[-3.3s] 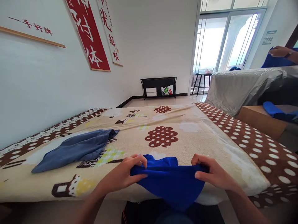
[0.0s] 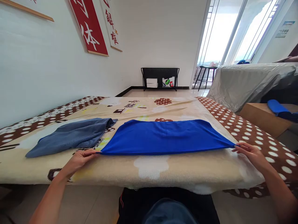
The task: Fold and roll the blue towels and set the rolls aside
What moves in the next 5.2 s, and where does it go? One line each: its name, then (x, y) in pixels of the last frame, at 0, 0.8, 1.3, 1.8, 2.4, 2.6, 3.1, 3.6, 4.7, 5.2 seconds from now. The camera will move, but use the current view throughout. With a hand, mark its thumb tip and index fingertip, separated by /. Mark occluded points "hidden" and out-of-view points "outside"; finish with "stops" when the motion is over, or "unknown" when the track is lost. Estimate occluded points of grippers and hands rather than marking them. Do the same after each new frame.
bright blue towel: (167, 137) (166, 146) (166, 148) (163, 146) (166, 145) stops
left hand: (99, 153)/(99, 152) (108, 134)/(110, 134) (126, 127)/(125, 124) (124, 123)/(124, 121) (166, 129)/(167, 124) (159, 129)/(158, 124) (128, 129)/(126, 126) (160, 128)/(161, 122) (126, 155)/(127, 146) (104, 168)/(103, 156)
right hand: (236, 148)/(235, 145) (227, 133)/(226, 137) (207, 126)/(209, 123) (207, 123)/(208, 120) (166, 127)/(163, 123) (172, 129)/(171, 125) (202, 128)/(201, 125) (171, 129)/(169, 124) (214, 157)/(212, 148) (230, 169)/(227, 159)

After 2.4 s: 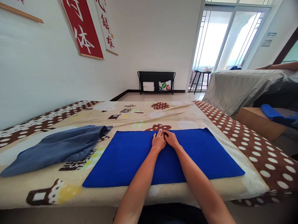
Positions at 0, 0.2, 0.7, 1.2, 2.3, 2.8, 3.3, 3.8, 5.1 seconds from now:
left hand: (166, 137)/(166, 131) (158, 137)/(156, 131) (125, 138)/(122, 133) (159, 136)/(159, 129) (123, 169)/(124, 157) (96, 187)/(96, 171) (166, 161)/(169, 149) (165, 163)/(168, 152) (146, 135)/(145, 130)
right hand: (165, 134)/(162, 130) (172, 136)/(171, 131) (202, 135)/(201, 131) (171, 136)/(168, 131) (217, 167)/(214, 156) (235, 181)/(230, 170) (168, 163)/(163, 154) (168, 166)/(164, 155) (185, 135)/(183, 130)

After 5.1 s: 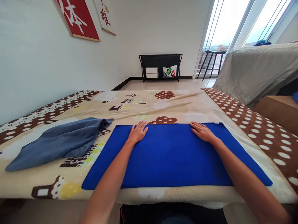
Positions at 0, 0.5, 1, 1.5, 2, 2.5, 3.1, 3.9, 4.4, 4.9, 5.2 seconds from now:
bright blue towel: (172, 152) (172, 152) (172, 152) (172, 152) (172, 152) (169, 152) (173, 147) (168, 113) (167, 119) (168, 99) (169, 108)
left hand: (147, 129)/(147, 123) (123, 132)/(121, 127) (101, 184)/(101, 168) (158, 154)/(162, 143) (172, 125)/(172, 123) (170, 125)/(170, 123) (159, 108)/(157, 108) (102, 60)/(103, 56) (105, 70)/(102, 69) (124, 64)/(121, 66) (123, 108)/(122, 108)
right hand: (192, 130)/(189, 123) (217, 132)/(216, 125) (255, 191)/(250, 174) (187, 174)/(179, 161) (180, 200)/(172, 197) (180, 188)/(173, 181) (212, 166)/(209, 160) (252, 54)/(249, 49) (236, 65)/(236, 68) (214, 57)/(217, 61) (222, 105)/(222, 104)

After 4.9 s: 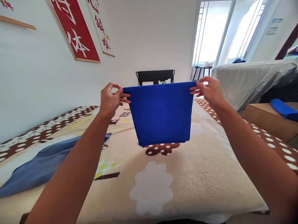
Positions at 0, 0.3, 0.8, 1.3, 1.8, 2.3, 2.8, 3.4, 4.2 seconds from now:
bright blue towel: (162, 113) (163, 122) (167, 159) (167, 161) (167, 160) (167, 162) (168, 162) (168, 162) (169, 165)
left hand: (124, 88)/(122, 89) (123, 123)/(122, 123) (133, 192)/(131, 198) (137, 187)/(132, 194) (134, 190)/(129, 199) (132, 195)/(128, 203) (131, 197)/(128, 203) (135, 194)/(129, 204) (141, 197)/(143, 182)
right hand: (194, 80)/(198, 83) (205, 117)/(206, 116) (210, 191)/(214, 196) (203, 186)/(211, 193) (205, 189)/(212, 196) (209, 197)/(216, 202) (211, 197)/(215, 202) (210, 197)/(214, 211) (213, 187)/(214, 182)

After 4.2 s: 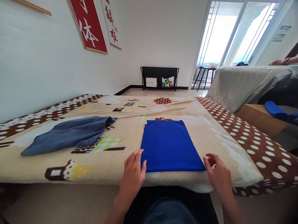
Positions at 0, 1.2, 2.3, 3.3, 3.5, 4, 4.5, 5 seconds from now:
left hand: (144, 160)/(146, 151) (160, 141)/(163, 133) (165, 125)/(164, 121) (167, 132)/(166, 128) (168, 138)/(167, 133) (158, 170)/(163, 157) (139, 174)/(145, 167) (138, 167)/(140, 169)
right hand: (202, 159)/(203, 157) (170, 141)/(170, 133) (166, 125)/(166, 121) (169, 132)/(167, 128) (169, 138)/(167, 133) (182, 167)/(176, 158) (202, 172)/(197, 163) (203, 167)/(200, 164)

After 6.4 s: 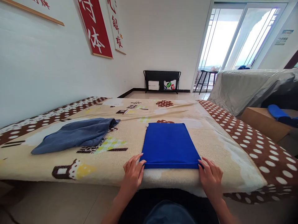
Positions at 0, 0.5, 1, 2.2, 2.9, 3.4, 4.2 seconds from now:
left hand: (142, 167)/(147, 164) (162, 173)/(169, 167) (160, 165)/(162, 164) (138, 166)/(144, 167) (138, 169)/(141, 165) (136, 167)/(140, 165) (143, 170)/(152, 164)
right hand: (200, 167)/(198, 161) (182, 173)/(175, 167) (182, 166)/(178, 161) (203, 166)/(200, 163) (204, 172)/(200, 166) (203, 166)/(201, 163) (197, 170)/(190, 165)

